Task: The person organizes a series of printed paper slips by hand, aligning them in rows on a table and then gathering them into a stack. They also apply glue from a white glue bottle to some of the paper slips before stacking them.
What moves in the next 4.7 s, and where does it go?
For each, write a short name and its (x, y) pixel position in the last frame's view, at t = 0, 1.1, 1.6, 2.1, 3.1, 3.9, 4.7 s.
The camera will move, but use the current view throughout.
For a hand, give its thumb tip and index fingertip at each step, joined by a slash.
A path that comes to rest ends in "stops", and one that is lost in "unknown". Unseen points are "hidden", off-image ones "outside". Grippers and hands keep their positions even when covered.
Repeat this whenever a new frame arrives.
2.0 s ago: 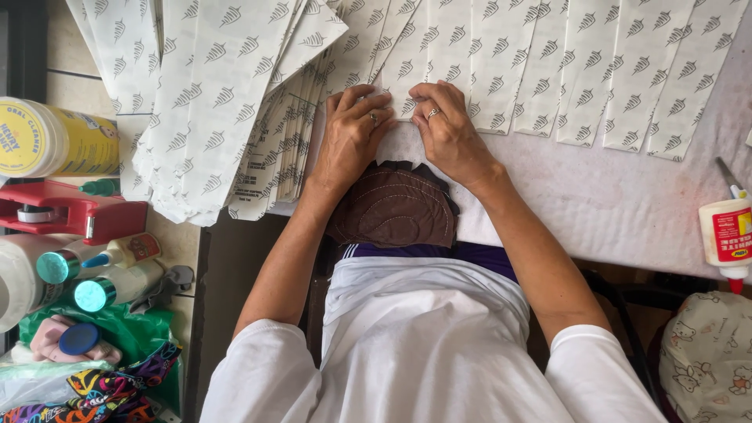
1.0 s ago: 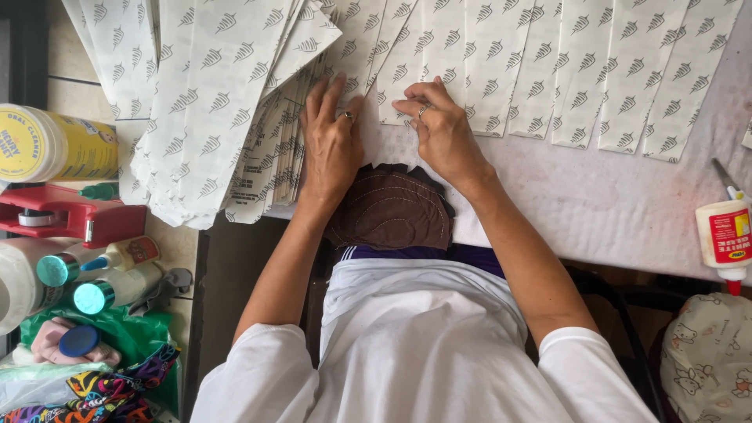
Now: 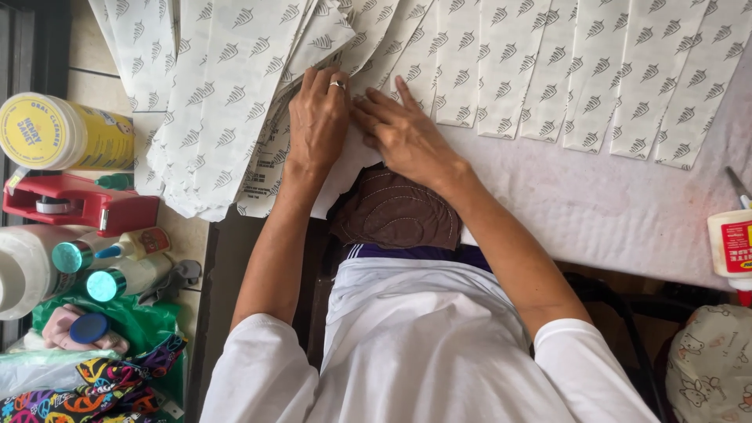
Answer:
leaf-printed paper slip: (388, 53) (386, 62) (389, 61) (387, 63) (388, 64) (399, 56) (404, 35)
leaf-printed paper slip: (369, 31) (366, 46) (366, 46) (366, 46) (366, 46) (366, 46) (371, 52)
left hand: (334, 87)/(341, 86) (355, 123)/(353, 122) (355, 127)/(357, 121) (357, 130)/(359, 118) (360, 121)/(360, 117) (355, 117)/(364, 95) (348, 93)/(346, 96)
right hand: (365, 134)/(349, 112) (370, 135)/(373, 121) (368, 136)/(375, 121) (371, 132)/(376, 123) (373, 128)/(381, 126) (377, 126)/(375, 118) (365, 94)/(369, 99)

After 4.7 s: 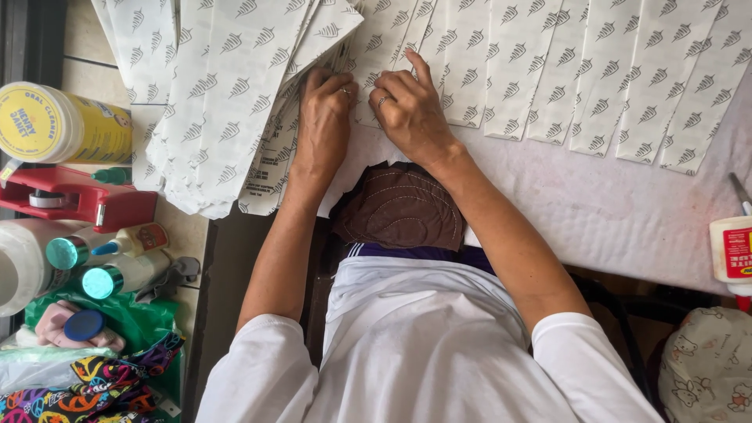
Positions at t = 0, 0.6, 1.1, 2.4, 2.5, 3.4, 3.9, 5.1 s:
white glue bottle: (734, 253) (734, 253) (734, 253) (734, 253) (734, 253) outside outside outside
leaf-printed paper slip: (707, 87) (707, 87) (707, 87) (707, 87) (707, 87) (731, 117) (718, 118) (731, 120)
leaf-printed paper slip: (381, 49) (380, 49) (381, 47) (382, 26) (383, 25) (389, 4) stops
left hand: (355, 91)/(353, 94) (358, 87)/(356, 93) (353, 84)/(355, 95) (345, 85)/(362, 81) (344, 86)/(365, 79) (668, 142)/(662, 154) (645, 178)/(667, 151) (661, 138)/(670, 146)
right hand: (373, 93)/(377, 97) (383, 87)/(379, 96) (375, 89)/(379, 86) (406, 91)/(404, 84) (443, 94)/(447, 78) outside outside outside

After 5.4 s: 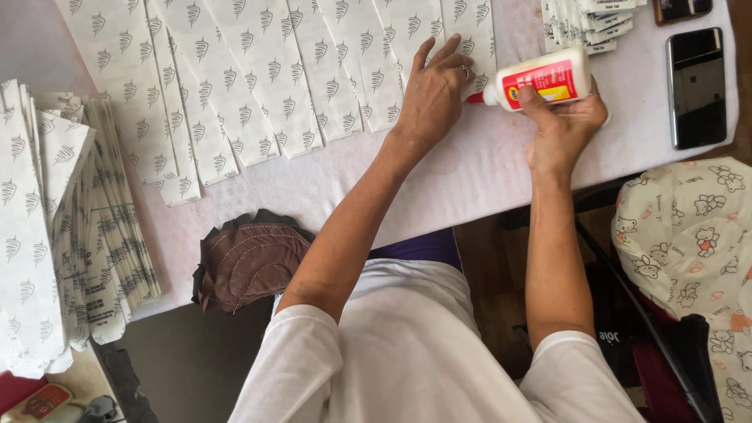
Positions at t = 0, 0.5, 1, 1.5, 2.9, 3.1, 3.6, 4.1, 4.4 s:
white glue bottle: (538, 83) (620, 87) (556, 81) (525, 82) (560, 92) (568, 94) (532, 92) (461, 95) (440, 102)
leaf-printed paper slip: (412, 38) (412, 38) (422, 46) (432, 44) (436, 46) (438, 46) (431, 53) stops
leaf-printed paper slip: (369, 62) (369, 62) (369, 62) (369, 62) (369, 62) (369, 62) (370, 55) (385, 52) (384, 53)
left hand: (453, 79)/(469, 77) (466, 73)/(481, 84) (430, 94)/(420, 97) (442, 117)/(434, 84) (436, 85)/(436, 87) (440, 88)/(443, 78) (383, 105)/(384, 93) (408, 133)/(397, 86) (414, 133)/(398, 85)
right hand: (522, 86)/(550, 76) (602, 81)/(624, 82) (544, 84)/(571, 68) (504, 88)/(535, 78) (547, 92)/(574, 80) (556, 93)/(582, 83) (523, 92)/(548, 77) (450, 98)/(477, 85) (433, 106)/(458, 89)

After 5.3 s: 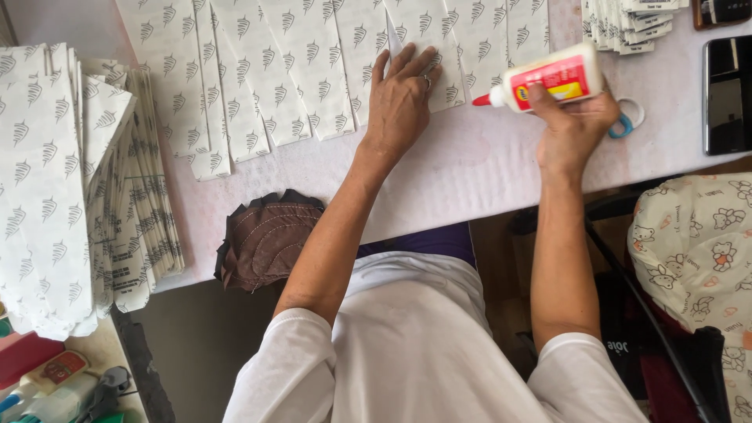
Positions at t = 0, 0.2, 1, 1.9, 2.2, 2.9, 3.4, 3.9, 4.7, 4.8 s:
white glue bottle: (546, 81) (580, 88) (492, 80) (478, 76) (437, 87) (508, 79) (464, 75) (420, 83) (417, 90) (404, 93)
leaf-printed paper slip: (363, 53) (363, 53) (374, 43) (376, 45) (375, 46) (380, 54) stops
leaf-printed paper slip: (317, 66) (317, 66) (317, 66) (317, 66) (317, 66) (317, 66) (336, 51) (336, 55) stops
left hand: (430, 76)/(431, 80) (435, 73)/(432, 83) (396, 103)/(389, 86) (398, 114)/(392, 84) (389, 85)/(386, 97) (366, 87)/(372, 79) (360, 101)/(359, 78) (366, 133)/(355, 92) (358, 123)/(355, 92) (353, 105)/(349, 115)
right hand: (527, 86)/(554, 74) (562, 89)/(589, 78) (473, 86)/(498, 77) (455, 85)/(482, 76) (420, 96)/(445, 80) (494, 83)/(517, 68) (449, 83)/(470, 68) (399, 96)/(424, 82) (398, 100)/(421, 83) (385, 104)/(407, 85)

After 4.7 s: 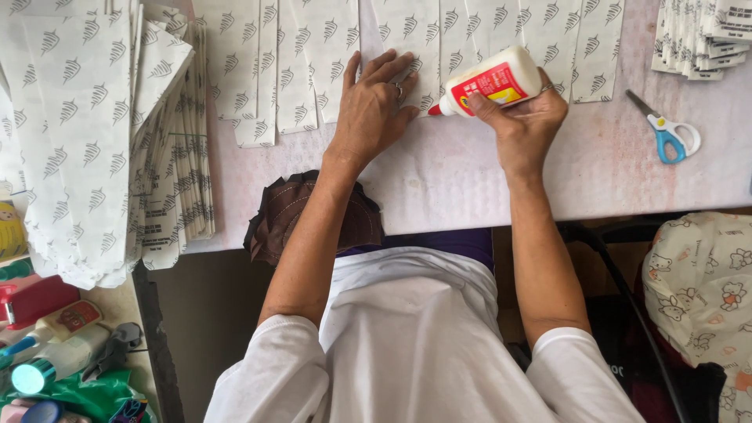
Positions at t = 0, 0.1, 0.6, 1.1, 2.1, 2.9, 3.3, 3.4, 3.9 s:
white glue bottle: (490, 85) (475, 86) (531, 83) (523, 82) (401, 88) (423, 91) (475, 87) (474, 88) (452, 91)
leaf-printed paper slip: (407, 39) (407, 39) (405, 41) (399, 54) stops
leaf-printed paper slip: (333, 55) (333, 55) (333, 55) (334, 46) (351, 43) (351, 45) (358, 65) stops
leaf-printed paper slip: (294, 66) (294, 66) (294, 66) (294, 66) (294, 66) (294, 66) (291, 44) (294, 47) (311, 53)
left hand: (411, 110)/(413, 79) (412, 91)/(404, 101) (409, 81)/(411, 84) (325, 99)/(342, 83) (372, 135)/(370, 87) (354, 99)/(370, 86) (267, 108)/(301, 70) (269, 124)/(301, 71) (324, 102)/(342, 69)
right hand: (468, 93)/(495, 79) (454, 95)/(480, 78) (513, 89)/(539, 70) (508, 86)/(532, 73) (385, 102)/(405, 87) (406, 97)/(427, 82) (459, 94)/(480, 83) (458, 95)/(479, 84) (437, 97)/(457, 86)

